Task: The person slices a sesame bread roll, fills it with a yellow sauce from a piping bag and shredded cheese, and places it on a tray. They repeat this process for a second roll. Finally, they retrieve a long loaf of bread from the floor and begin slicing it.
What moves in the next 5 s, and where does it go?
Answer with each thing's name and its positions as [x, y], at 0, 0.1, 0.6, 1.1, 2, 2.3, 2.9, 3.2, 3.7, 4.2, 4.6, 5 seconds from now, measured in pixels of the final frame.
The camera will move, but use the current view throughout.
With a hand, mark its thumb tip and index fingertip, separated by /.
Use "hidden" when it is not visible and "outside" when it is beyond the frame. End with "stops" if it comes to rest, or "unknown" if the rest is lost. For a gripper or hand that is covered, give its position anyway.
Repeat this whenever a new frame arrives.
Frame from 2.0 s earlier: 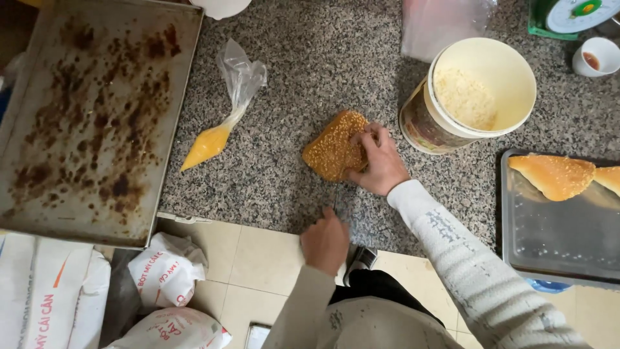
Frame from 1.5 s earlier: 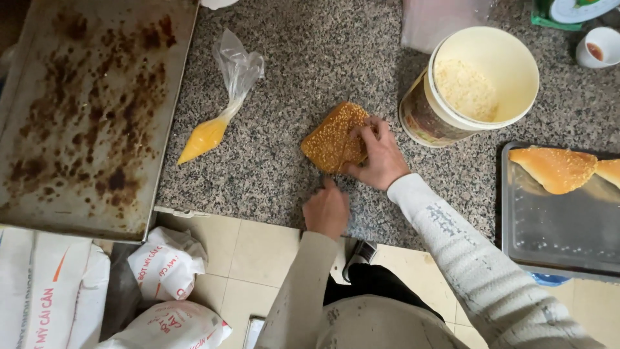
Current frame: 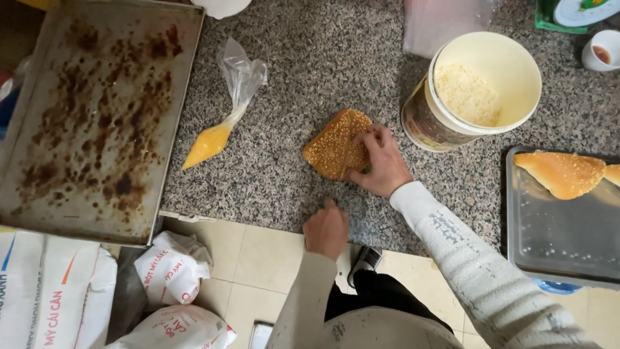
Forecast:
sesame bread roll half: [352, 146] [353, 146] [353, 146] [352, 145] [364, 145] [373, 147] [332, 129] [350, 132] [347, 129] [338, 154] [354, 141] [358, 141]
sesame bread roll half: [326, 144] [327, 143] [329, 143] [331, 145] [328, 112] stops
black-handled bread knife: [338, 182] [334, 195] [329, 220] [326, 222] [271, 148] [280, 136] stops
piping bag of yellow sauce: [229, 118] [229, 118] [229, 118] [229, 118] [229, 118] [229, 118] [229, 118] [230, 123] [174, 87] [189, 127] [265, 166] [258, 188]
left hand: [340, 210]/[335, 214] [340, 227]/[327, 214] [329, 264]/[319, 262] [326, 279]/[313, 269] [258, 181]/[252, 179] [279, 176]/[264, 165] [323, 170]/[307, 138] [233, 142]/[218, 124] [199, 103]/[204, 108] [199, 91]/[286, 139] [317, 128]/[352, 181] [306, 156]/[348, 199]
right hand: [349, 175]/[354, 144] [350, 174]/[353, 144] [348, 174]/[354, 145] [347, 171]/[355, 142] [360, 135]/[375, 132] [390, 146]/[389, 147] [356, 143]/[341, 116] [375, 143]/[356, 113] [374, 143]/[357, 113] [359, 168]/[337, 133] [362, 182]/[343, 143] [367, 180]/[349, 144]

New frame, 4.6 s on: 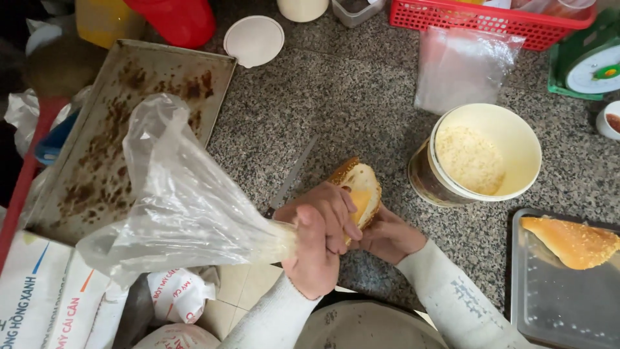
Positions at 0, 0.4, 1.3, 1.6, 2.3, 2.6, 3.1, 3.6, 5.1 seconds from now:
sesame bread roll half: [356, 194] [359, 195] [359, 187] [363, 182] [372, 174] [382, 176] [361, 178] [530, 113] [490, 153]
piping bag of yellow sauce: [257, 238] [249, 256] [202, 268] [185, 268] [148, 166] [269, 152] [268, 165] stops
left hand: [300, 215]/[334, 253] [291, 233]/[329, 267] [235, 242]/[287, 275] [218, 240]/[266, 275] [180, 152]/[218, 172] [276, 162]/[259, 159] [372, 217]/[329, 155] [513, 163]/[512, 88] [487, 175]/[484, 137]
right hand: [360, 235]/[346, 195] [365, 233]/[351, 197] [384, 211]/[360, 177] [386, 204]/[366, 170] [397, 194]/[381, 162] [415, 191]/[379, 164] [389, 200]/[354, 179] [418, 254]/[405, 226] [518, 206]/[504, 200]

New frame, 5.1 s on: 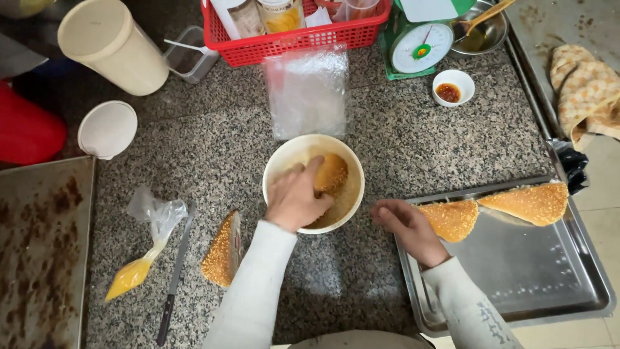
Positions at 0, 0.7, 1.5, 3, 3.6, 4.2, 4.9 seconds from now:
sesame bread roll half: [327, 174] [283, 180] [276, 188] [263, 193] [249, 198] [338, 213] [453, 265]
left hand: [328, 198]/[321, 159] [270, 205]/[249, 142] [256, 211]/[242, 143] [243, 219]/[234, 156] [229, 227]/[222, 170] [337, 245]/[299, 190] [449, 303]/[427, 274]
right hand: [378, 208]/[372, 202] [367, 177]/[365, 164] [312, 187]/[308, 177] [308, 222]/[303, 220] [303, 216]/[300, 204] [353, 289]/[369, 238] [480, 275]/[481, 259]

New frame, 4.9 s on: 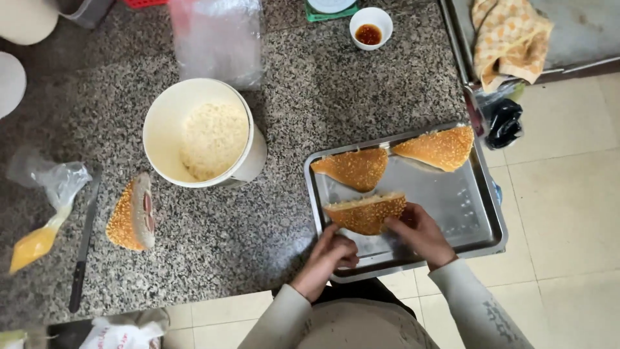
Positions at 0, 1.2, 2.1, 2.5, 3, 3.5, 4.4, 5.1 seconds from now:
sesame bread roll half: [131, 214] [134, 214] [66, 217] [75, 215] [88, 214] [57, 247] [92, 233] [65, 230]
piping bag of yellow sauce: [54, 219] [54, 219] [54, 219] [54, 219] [76, 212] outside outside outside
left hand: [352, 247]/[342, 223] [129, 202]/[134, 196] [72, 223]/[44, 202] [97, 260]/[47, 221] [75, 231]/[72, 218] outside outside outside
right hand: [388, 220]/[396, 206] [273, 215]/[272, 204] [91, 246]/[129, 211] [103, 202]/[91, 195] [126, 201]/[106, 194] [93, 236]/[69, 205] [116, 245]/[91, 232] [98, 225]/[76, 200]

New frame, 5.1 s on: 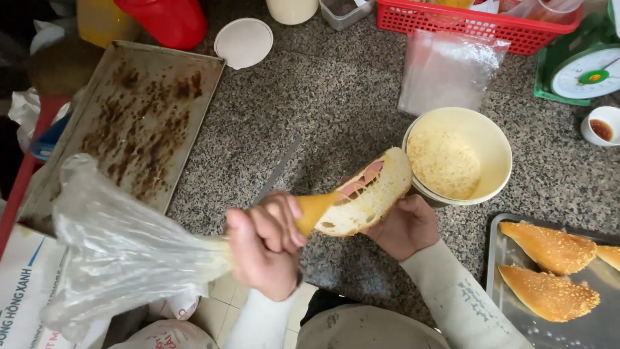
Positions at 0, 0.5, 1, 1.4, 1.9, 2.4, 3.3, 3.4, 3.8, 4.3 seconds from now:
sesame bread roll half: [366, 194] [369, 184] [370, 183] [372, 192] [360, 195] [356, 172] [458, 161] [458, 160] [462, 158] [465, 157]
piping bag of yellow sauce: [199, 252] [214, 269] [168, 248] [210, 130] [253, 150] [254, 159] stops
left hand: [223, 219]/[279, 249] [244, 235]/[298, 270] [206, 205]/[249, 247] [234, 133]/[235, 163] [279, 174]/[267, 146] [365, 209]/[307, 152] [450, 188]/[459, 148] [452, 187]/[459, 148] [462, 191]/[462, 145] [461, 187]/[464, 145]
right hand: [398, 203]/[363, 171] [403, 195]/[372, 163] [402, 194]/[385, 164] [414, 199]/[383, 177] [399, 205]/[371, 180] [385, 211]/[353, 192] [487, 232]/[476, 215] [489, 229]/[478, 213] [498, 220]/[489, 209] [504, 213]/[493, 213]

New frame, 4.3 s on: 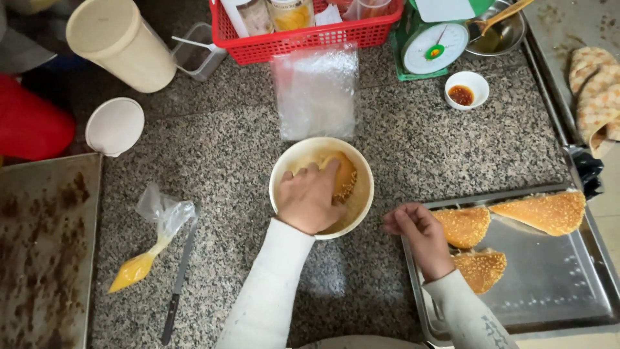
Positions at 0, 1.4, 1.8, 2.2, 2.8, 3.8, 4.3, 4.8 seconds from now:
sesame bread roll half: [339, 178] [270, 195] [276, 200] [279, 202] [257, 213] [326, 260] [514, 275] [541, 259]
left hand: [344, 210]/[336, 165] [257, 230]/[222, 159] [264, 234]/[231, 160] [267, 236]/[235, 162] [252, 257]/[215, 190] [326, 312]/[298, 244] [562, 329]/[501, 278] [563, 291]/[537, 267]
right hand: [399, 211]/[392, 214] [332, 210]/[331, 211] [326, 203]/[326, 207] [308, 216]/[308, 215] [346, 214]/[345, 206] [458, 313]/[454, 291] [560, 326]/[572, 285] [590, 273]/[582, 244]

